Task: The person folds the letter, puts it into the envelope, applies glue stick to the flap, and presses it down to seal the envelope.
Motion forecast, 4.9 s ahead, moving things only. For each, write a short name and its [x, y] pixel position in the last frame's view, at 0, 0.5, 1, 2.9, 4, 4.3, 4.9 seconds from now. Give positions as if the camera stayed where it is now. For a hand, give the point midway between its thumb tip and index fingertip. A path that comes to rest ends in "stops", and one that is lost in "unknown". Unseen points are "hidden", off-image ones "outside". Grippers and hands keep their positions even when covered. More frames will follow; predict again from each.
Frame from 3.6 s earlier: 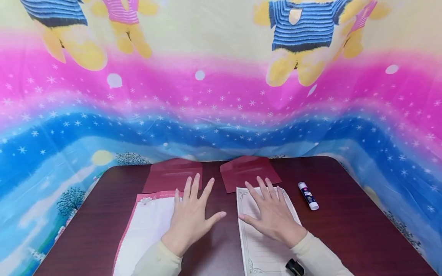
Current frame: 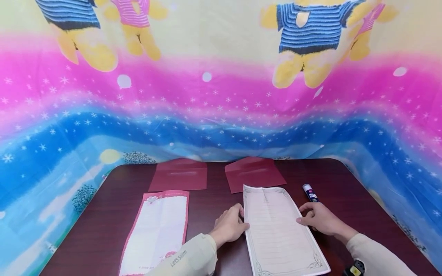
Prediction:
cream letter paper with ornate border: [280, 227] [276, 225] [267, 222] [271, 239] [263, 251] [256, 239] [253, 227]
left hand: [248, 223] [246, 221] [241, 216] [235, 219] [253, 242] [246, 229] [240, 218]
right hand: [301, 218] [298, 220] [296, 220] [290, 207] [271, 213] [279, 202] [273, 220]

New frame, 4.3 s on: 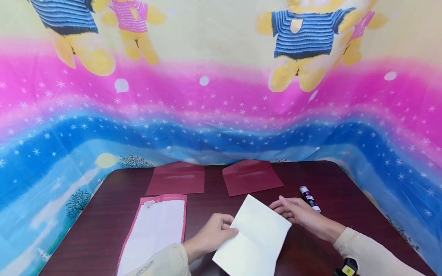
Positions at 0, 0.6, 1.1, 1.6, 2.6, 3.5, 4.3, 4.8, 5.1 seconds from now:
cream letter paper with ornate border: [253, 238] [251, 228] [250, 225] [250, 220] [255, 237] [255, 245] [251, 239] [247, 226] [249, 226]
left hand: [243, 232] [238, 220] [237, 219] [234, 219] [234, 230] [244, 243] [243, 244] [242, 231] [246, 232]
right hand: [276, 204] [270, 222] [268, 220] [269, 221] [268, 218] [259, 218] [263, 214] [262, 227] [261, 225]

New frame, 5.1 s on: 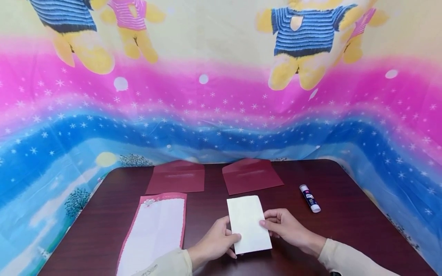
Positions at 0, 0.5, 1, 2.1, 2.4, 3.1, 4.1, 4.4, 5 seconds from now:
cream letter paper with ornate border: [249, 225] [255, 215] [259, 208] [260, 208] [260, 207] [260, 206] [263, 203] [263, 200] [268, 197]
dark red envelope: [252, 176] [252, 176] [252, 176] [252, 176] [246, 176] [245, 179] [239, 176] [237, 182] [247, 205]
left hand: [245, 231] [242, 215] [225, 194] [229, 193] [224, 192] [223, 190] [225, 180] [226, 184] [235, 190]
right hand: [261, 224] [266, 214] [270, 208] [270, 207] [270, 206] [271, 206] [273, 201] [273, 199] [277, 193]

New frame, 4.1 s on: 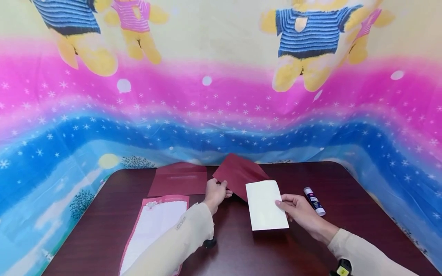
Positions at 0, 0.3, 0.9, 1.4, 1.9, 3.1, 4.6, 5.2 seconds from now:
cream letter paper with ornate border: [267, 205] [266, 203] [271, 199] [276, 201] [276, 202] [270, 203] [265, 207] hidden
dark red envelope: [242, 179] [242, 185] [252, 208] [252, 211] [254, 213] [255, 212] [257, 214] [258, 213]
left hand: [228, 182] [229, 186] [238, 193] [237, 194] [239, 195] [240, 200] stops
right hand: [277, 204] [277, 202] [281, 196] [286, 199] [285, 199] [275, 203] [264, 213] [262, 209]

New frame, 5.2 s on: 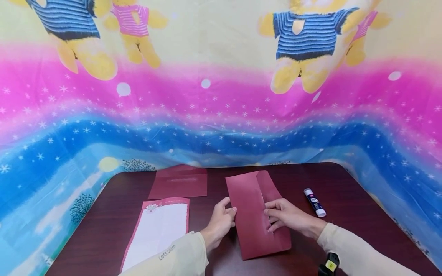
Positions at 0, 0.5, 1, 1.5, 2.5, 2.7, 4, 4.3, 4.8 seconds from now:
dark red envelope: [258, 215] [258, 217] [257, 214] [249, 207] [243, 194] [243, 194] [250, 201] [252, 199] [253, 194]
left hand: [241, 204] [248, 217] [248, 220] [243, 214] [239, 208] [240, 207] [221, 213] [224, 212] [225, 205]
right hand: [263, 210] [265, 213] [265, 210] [265, 207] [277, 208] [274, 207] [284, 205] [285, 202] [284, 198]

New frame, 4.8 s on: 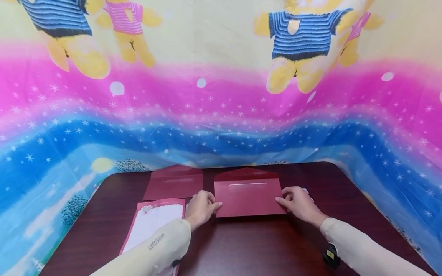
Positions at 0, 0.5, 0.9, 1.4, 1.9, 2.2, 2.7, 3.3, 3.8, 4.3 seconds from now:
dark red envelope: [249, 194] [249, 192] [249, 200] [248, 214] stops
left hand: [221, 205] [222, 204] [222, 210] [220, 224] [220, 222] [222, 215] [239, 214] [252, 223] [257, 230] [255, 230]
right hand: [280, 198] [280, 196] [279, 204] [280, 218] [279, 219] [281, 216] [292, 204] [310, 199] [312, 207] [306, 199]

